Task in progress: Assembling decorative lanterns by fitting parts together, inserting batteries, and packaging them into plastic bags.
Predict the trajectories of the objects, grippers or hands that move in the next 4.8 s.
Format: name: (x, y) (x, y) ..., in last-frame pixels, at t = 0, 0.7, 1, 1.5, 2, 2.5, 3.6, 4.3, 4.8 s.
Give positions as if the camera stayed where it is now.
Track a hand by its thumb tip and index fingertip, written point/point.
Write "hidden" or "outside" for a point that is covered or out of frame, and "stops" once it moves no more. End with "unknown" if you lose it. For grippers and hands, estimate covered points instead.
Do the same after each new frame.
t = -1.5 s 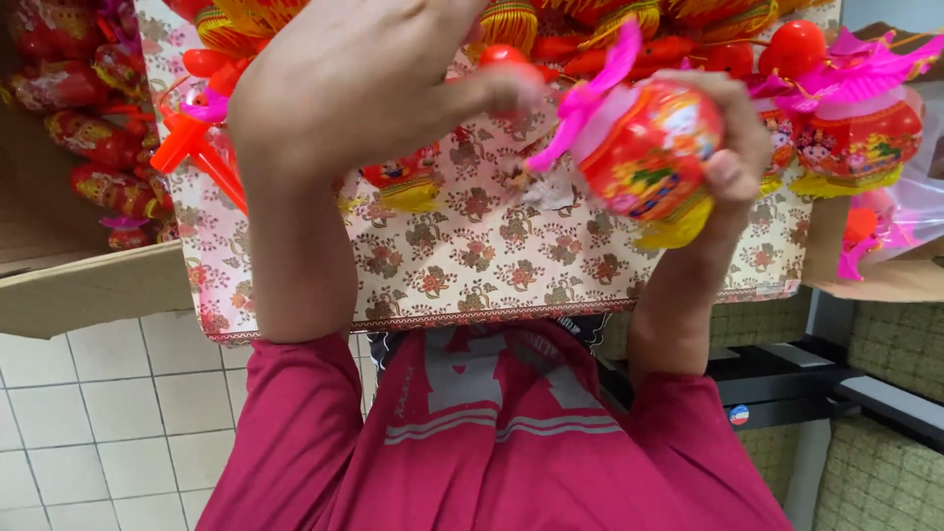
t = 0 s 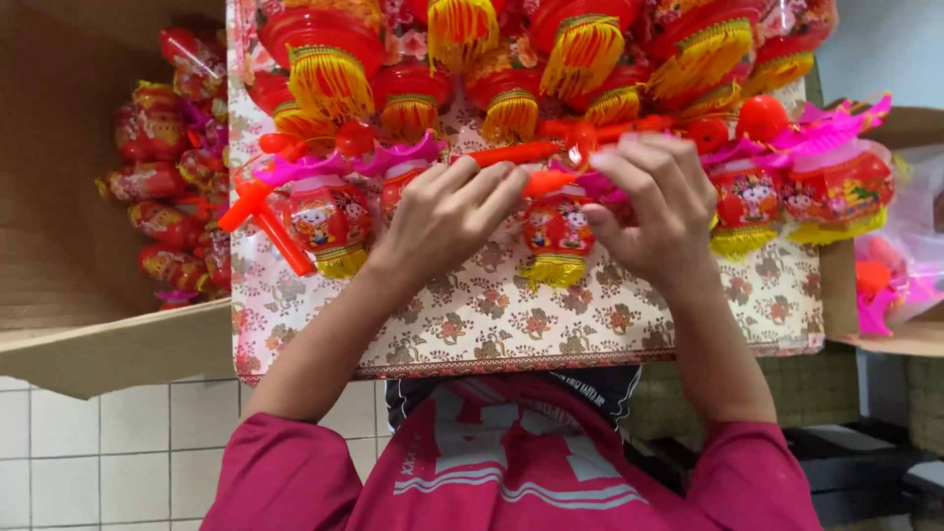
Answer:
red lantern with pink top and yellow fringe: (559, 226) (559, 226) (559, 226) (559, 226) (559, 226) (559, 226) (559, 226) (592, 221) (527, 196)
orange plastic handle tube: (531, 184) (529, 219) (527, 213) (528, 217) (533, 219) (539, 225) (522, 240) (500, 217) (531, 244)
orange handle end piece: hidden (562, 220) (578, 215) (582, 218) (579, 218) (579, 223) (658, 227) (666, 179) hidden
crumpled white wrapper: (538, 231) (538, 231) (538, 231) (538, 231) (538, 231) (538, 231) (538, 231) (538, 231) (566, 248)
left hand: (520, 198)/(522, 174) (539, 235)/(535, 204) (554, 235)/(554, 191) (546, 231)/(539, 196) (549, 239)/(539, 203) (551, 257)/(550, 208) (511, 242)/(531, 244) (488, 230)/(512, 217) (570, 279)/(565, 210)
right hand: (581, 212)/(591, 155) (543, 228)/(549, 195) (558, 228)/(563, 187) (559, 233)/(568, 191) (563, 233)/(566, 188) (558, 234)/(559, 196) (654, 213)/(646, 192) (578, 256)/(623, 224) (589, 244)/(572, 228)

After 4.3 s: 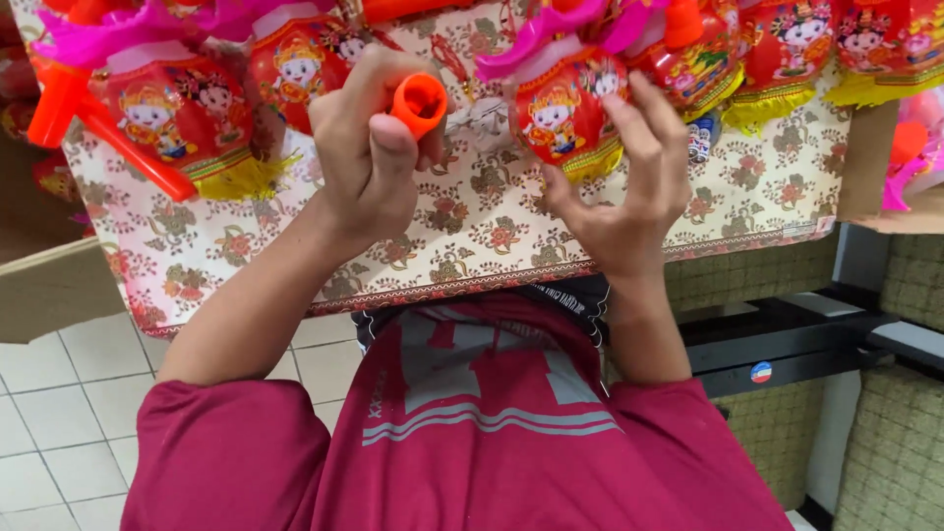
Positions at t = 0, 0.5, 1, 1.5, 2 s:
red lantern with pink top and yellow fringe: (568, 103) (468, 61) (485, 77) (476, 78) (490, 85)
orange plastic handle tube: (417, 106) (479, 143) (494, 125) (484, 142) (502, 146)
crumpled white wrapper: (484, 124) (531, 145) (564, 160) (651, 134) (610, 165)
left hand: (389, 134)/(444, 101) (536, 191)/(528, 85) (521, 132)/(507, 80) (488, 116)/(494, 107) (514, 168)/(529, 112)
right hand: (549, 150)/(613, 100) (564, 138)/(541, 112) (559, 147)/(555, 125) (708, 125)/(702, 109) (567, 168)/(565, 149)

